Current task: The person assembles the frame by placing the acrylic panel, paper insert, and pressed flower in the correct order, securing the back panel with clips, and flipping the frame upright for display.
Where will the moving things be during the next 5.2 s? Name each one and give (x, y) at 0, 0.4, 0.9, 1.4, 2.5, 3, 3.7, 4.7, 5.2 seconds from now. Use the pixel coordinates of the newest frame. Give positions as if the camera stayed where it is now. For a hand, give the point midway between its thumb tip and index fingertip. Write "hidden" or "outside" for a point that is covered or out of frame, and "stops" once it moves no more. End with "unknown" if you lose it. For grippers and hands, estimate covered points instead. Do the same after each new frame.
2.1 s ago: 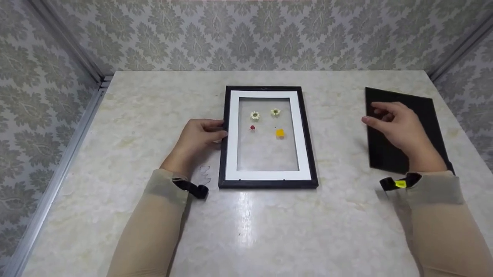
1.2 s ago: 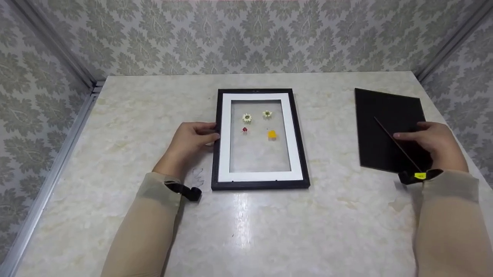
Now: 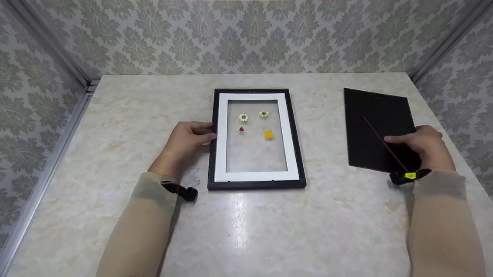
black back panel with kickstand: (383, 131) (383, 131) (373, 131) (363, 130) (364, 111) (365, 102) (332, 105) (278, 125) (266, 130)
right hand: (397, 134) (396, 138) (394, 125) (392, 125) (397, 111) (398, 104) (365, 104) (311, 118) (298, 120)

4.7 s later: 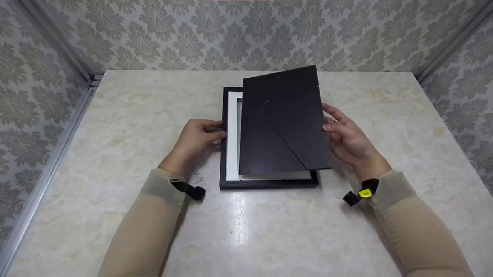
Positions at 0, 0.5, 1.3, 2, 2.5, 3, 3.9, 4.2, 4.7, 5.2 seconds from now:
black back panel with kickstand: (282, 122) (270, 127) (267, 130) stops
left hand: (221, 127) (222, 128) (222, 128) (221, 128) (227, 134) (231, 149) stops
right hand: (315, 115) (302, 117) (298, 126) (296, 132) (295, 133) (296, 132) (298, 129) (297, 129) (297, 130) (300, 139)

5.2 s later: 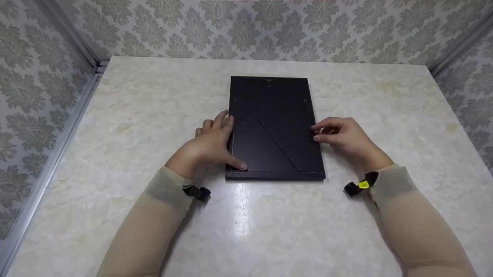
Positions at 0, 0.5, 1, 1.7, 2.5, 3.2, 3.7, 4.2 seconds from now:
left hand: (236, 139) (233, 143) (233, 143) (231, 130) (226, 137) (228, 135) (230, 135) (230, 127)

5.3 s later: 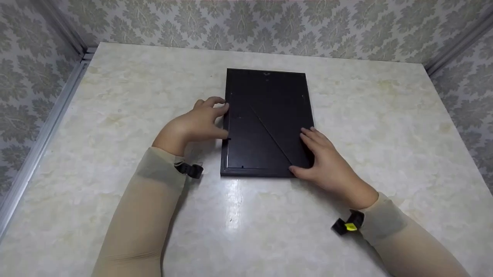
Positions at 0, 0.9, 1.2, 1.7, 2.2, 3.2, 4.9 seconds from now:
left hand: (225, 117) (225, 130) stops
right hand: (291, 149) (291, 155) (290, 159) stops

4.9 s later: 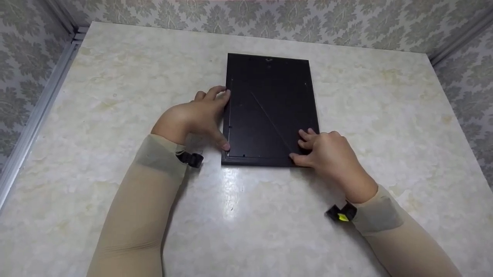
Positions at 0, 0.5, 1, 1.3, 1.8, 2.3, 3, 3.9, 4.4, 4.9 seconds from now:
black picture frame with white mat and pressed flowers: (270, 108) (272, 111) (275, 128) stops
black back panel with kickstand: (270, 107) (272, 110) (275, 128) stops
left hand: (227, 117) (226, 120) (228, 138) (232, 128) (243, 80) (245, 83) (246, 84) (247, 85) (249, 84) (228, 86)
right hand: (291, 148) (308, 119) (311, 116) (310, 119) (310, 119) (310, 119) (310, 119) (310, 118) (311, 118) (299, 129)

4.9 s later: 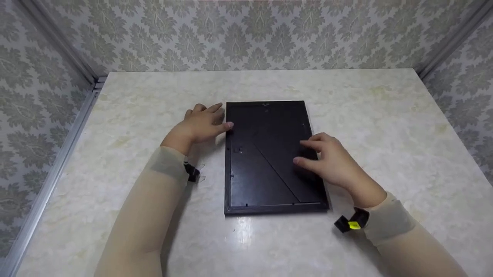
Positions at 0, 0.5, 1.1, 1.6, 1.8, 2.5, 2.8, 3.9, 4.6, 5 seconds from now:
black picture frame with white mat and pressed flowers: (272, 154) (272, 154) (272, 153) (278, 144) (283, 133) (297, 102) (299, 92) (296, 86) (305, 100) (305, 100)
black back panel with kickstand: (272, 153) (272, 153) (272, 152) (278, 143) (283, 133) (297, 102) (299, 92) (296, 88) (304, 104) (305, 104)
left hand: (226, 116) (227, 124) (227, 125) (232, 116) (235, 118) (246, 122) (244, 116) (238, 117) stops
right hand: (294, 149) (285, 171) (282, 160) (289, 151) (295, 142) (309, 126) (308, 125) (309, 144) (324, 139) (398, 80)

